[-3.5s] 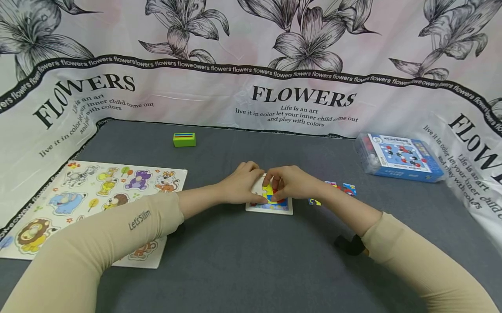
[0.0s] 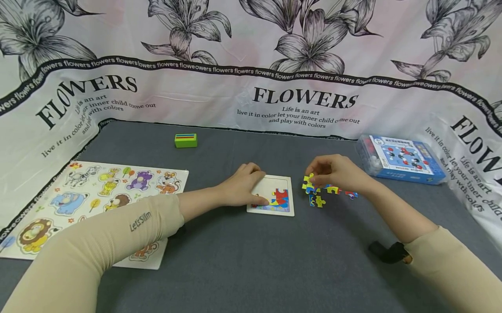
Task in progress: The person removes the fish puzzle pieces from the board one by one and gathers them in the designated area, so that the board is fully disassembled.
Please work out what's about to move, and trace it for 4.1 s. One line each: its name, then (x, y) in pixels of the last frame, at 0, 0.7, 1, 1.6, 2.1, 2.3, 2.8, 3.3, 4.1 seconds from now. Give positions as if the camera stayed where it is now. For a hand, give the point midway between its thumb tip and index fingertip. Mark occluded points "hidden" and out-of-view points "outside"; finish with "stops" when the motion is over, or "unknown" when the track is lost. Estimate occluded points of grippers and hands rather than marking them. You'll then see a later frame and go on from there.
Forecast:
yellow puzzle piece: (309, 183) (332, 198) (334, 200) (335, 203) stops
left hand: (271, 188) (272, 188) (272, 188) (272, 188) (271, 188) (272, 188) (282, 189) (285, 193) (283, 194)
right hand: (312, 179) (335, 191) (336, 193) (335, 197) (332, 188) (318, 187) (287, 190) (283, 193) (283, 196)

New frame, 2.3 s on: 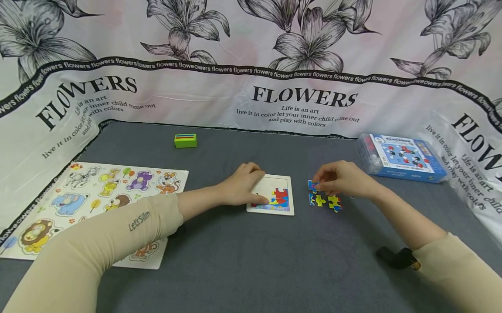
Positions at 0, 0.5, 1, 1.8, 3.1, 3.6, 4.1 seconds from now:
red puzzle piece: (282, 194) (282, 194) (279, 193) (279, 195) (279, 189) (298, 189) (330, 194)
left hand: (271, 187) (282, 188) stops
right hand: (318, 186) (287, 189) (283, 192) (283, 195) (283, 188) (300, 185) (331, 188)

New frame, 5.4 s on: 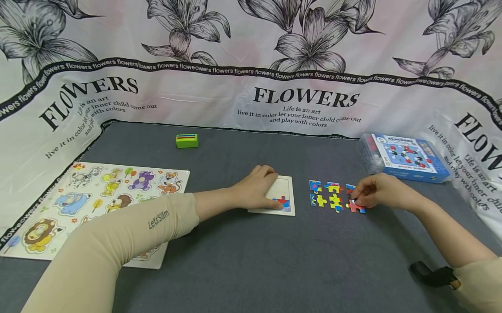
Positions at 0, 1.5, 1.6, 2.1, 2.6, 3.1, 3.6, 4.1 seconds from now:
left hand: (284, 191) (276, 191) (273, 192) (273, 196) (271, 196) stops
right hand: (357, 200) (290, 193) (284, 194) (268, 197) (265, 200) stops

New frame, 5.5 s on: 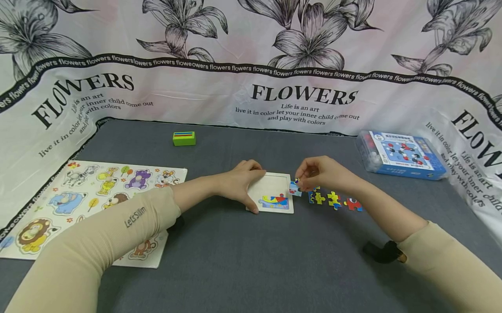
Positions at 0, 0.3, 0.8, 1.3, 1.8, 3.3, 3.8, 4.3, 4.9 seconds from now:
light blue corner puzzle piece: (296, 189) (308, 200) (315, 211) (315, 214) stops
right hand: (301, 182) (313, 192) (319, 205) (319, 208) (319, 207) (274, 201) stops

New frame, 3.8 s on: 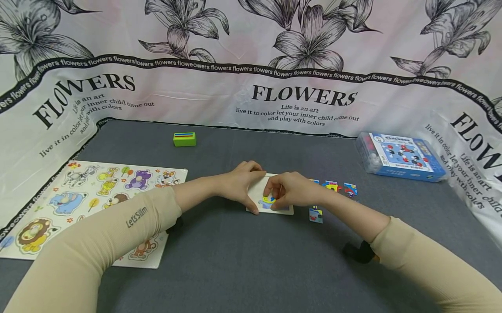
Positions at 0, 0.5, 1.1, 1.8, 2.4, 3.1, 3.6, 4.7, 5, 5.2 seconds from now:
blue and yellow edge puzzle piece: (268, 203) (268, 202) (268, 202) (267, 203) (267, 202) (286, 194) (315, 199) (334, 219) stops
right hand: (273, 203) (272, 203) (271, 201) (270, 203) (271, 201) (290, 191) (319, 195) (335, 214) stops

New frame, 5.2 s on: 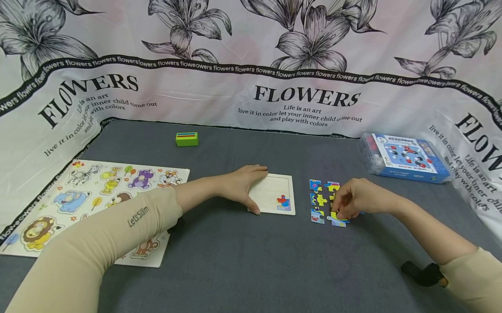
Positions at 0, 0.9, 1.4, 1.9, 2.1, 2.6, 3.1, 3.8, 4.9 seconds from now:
red and blue corner puzzle piece: (284, 204) (284, 204) (283, 203) (283, 204) (283, 204) (284, 204) (283, 203) (284, 203) (315, 198)
right hand: (337, 215) (308, 196) (287, 201) (284, 204) (285, 204) (285, 204) (285, 205) (286, 203) (314, 194)

